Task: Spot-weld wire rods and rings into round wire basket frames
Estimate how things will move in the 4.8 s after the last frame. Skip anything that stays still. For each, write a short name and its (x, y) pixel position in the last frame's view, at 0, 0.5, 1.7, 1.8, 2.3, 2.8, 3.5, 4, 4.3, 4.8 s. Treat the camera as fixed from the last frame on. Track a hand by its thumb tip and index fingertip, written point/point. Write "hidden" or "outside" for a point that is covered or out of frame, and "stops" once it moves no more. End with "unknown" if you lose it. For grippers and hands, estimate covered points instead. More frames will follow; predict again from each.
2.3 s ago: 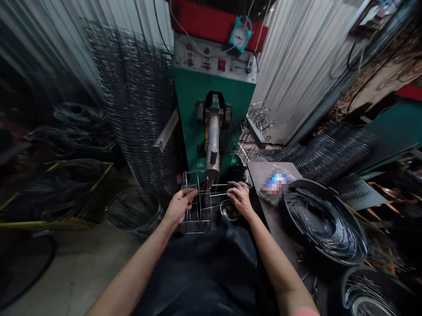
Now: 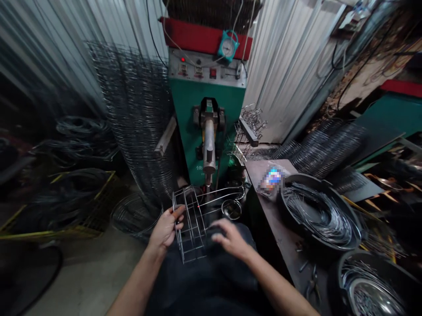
round wire basket with hoop handle: (194, 220) (211, 236) (197, 216) (198, 213) (201, 203) (202, 203) (203, 206) (199, 200) (201, 197) (202, 196)
left hand: (188, 206)/(184, 207) (182, 302)/(191, 253) (190, 209)/(188, 210) (192, 204)/(189, 206) (195, 194)/(193, 197) (197, 190)/(193, 196) (198, 190)/(192, 199) (195, 190)/(192, 196) (195, 186)/(191, 192) (197, 182)/(192, 189)
right hand: (213, 233)/(210, 226) (229, 203)/(225, 210) (221, 198)/(222, 201) (221, 195)/(222, 198) (222, 186)/(223, 190) (222, 183)/(224, 187) (228, 198)/(231, 199) (221, 192)/(225, 195) (221, 186)/(225, 190) (221, 181)/(226, 186)

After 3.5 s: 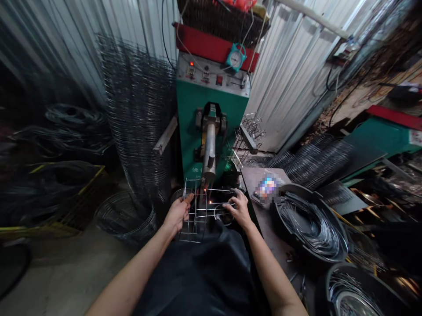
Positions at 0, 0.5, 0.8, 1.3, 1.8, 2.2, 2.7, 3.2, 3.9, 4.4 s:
round wire basket with hoop handle: (198, 209) (195, 203) (196, 200) (197, 199) (197, 201) (193, 226) (178, 288) (191, 295) (191, 288) (195, 276)
left hand: (195, 193)/(188, 201) (192, 192)/(187, 198) (192, 188)/(187, 194) (194, 184)/(188, 191) (195, 184)/(189, 191) (170, 210)/(174, 217) (141, 232)/(144, 204) (182, 205)/(185, 196) (188, 207)/(193, 200) (191, 203)/(200, 194)
right hand: (224, 203)/(226, 204) (217, 196)/(221, 199) (218, 190)/(221, 195) (218, 185)/(222, 190) (218, 186)/(222, 190) (234, 208)/(234, 198) (196, 223)/(206, 218) (218, 201)/(214, 197) (216, 206)/(208, 196) (217, 203)/(210, 195)

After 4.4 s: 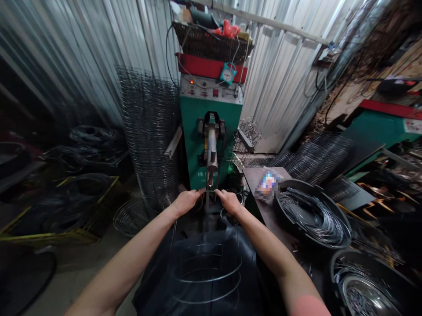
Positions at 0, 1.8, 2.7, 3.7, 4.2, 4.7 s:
round wire basket with hoop handle: (206, 260) (206, 256) (200, 253) hidden hidden (183, 252)
left hand: (199, 198)/(206, 190) (201, 188)/(206, 187) unknown
right hand: (221, 197)/(215, 191) (217, 189)/(216, 188) (206, 282)/(207, 259) (357, 303)/(351, 296) outside unknown

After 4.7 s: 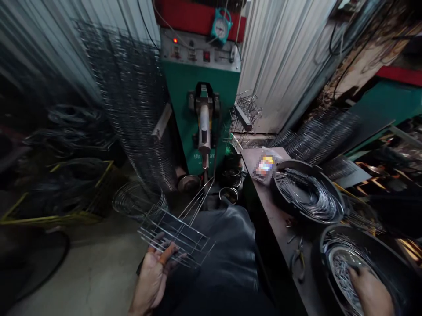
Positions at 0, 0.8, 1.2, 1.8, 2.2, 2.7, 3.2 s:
round wire basket with hoop handle: (178, 233) (179, 213) (180, 207) (181, 199) (179, 197) (180, 197) (181, 199)
short wire rod: hidden (217, 187) (212, 181) (209, 175) (208, 171) (207, 169) hidden
left hand: (175, 245)/(166, 233) (177, 229)/(167, 213) (179, 222)/(171, 206) (178, 213)/(171, 200) (179, 207)/(171, 196) (177, 203)/(172, 193) (178, 204)/(170, 194)

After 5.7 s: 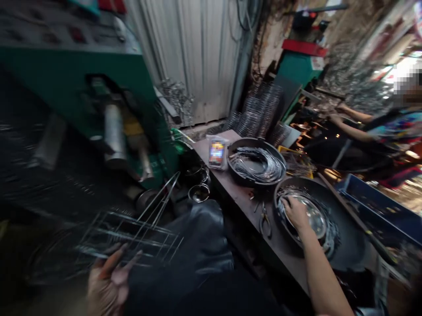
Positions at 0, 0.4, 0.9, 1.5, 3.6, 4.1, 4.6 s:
round wire basket with hoop handle: (131, 239) (118, 254) (116, 238) (118, 231) outside hidden hidden
short wire rod: hidden (162, 202) (147, 188) (142, 181) hidden hidden hidden
left hand: (132, 262)/(123, 254) (100, 276)/(97, 273) (98, 256)/(98, 251) (101, 245)/(99, 244) outside unknown
right hand: (280, 199)/(279, 199) (163, 203)/(166, 207) (147, 187)/(153, 195) (142, 181)/(149, 185) unknown

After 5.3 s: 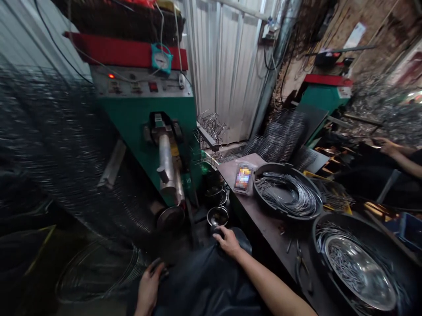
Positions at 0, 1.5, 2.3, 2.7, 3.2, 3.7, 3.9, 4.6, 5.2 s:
round wire basket frame: (99, 272) (99, 272) hidden hidden hidden (173, 289) (185, 289) stops
left hand: (165, 261)/(162, 256) (147, 262)/(150, 250) unknown
right hand: (215, 235)/(212, 231) (249, 168)/(252, 159) (213, 245)/(212, 233) (210, 243)/(211, 233) (212, 244)/(212, 234) (228, 244)/(208, 255) (236, 251)/(217, 268) (228, 249)/(218, 262) (228, 248)/(218, 259)

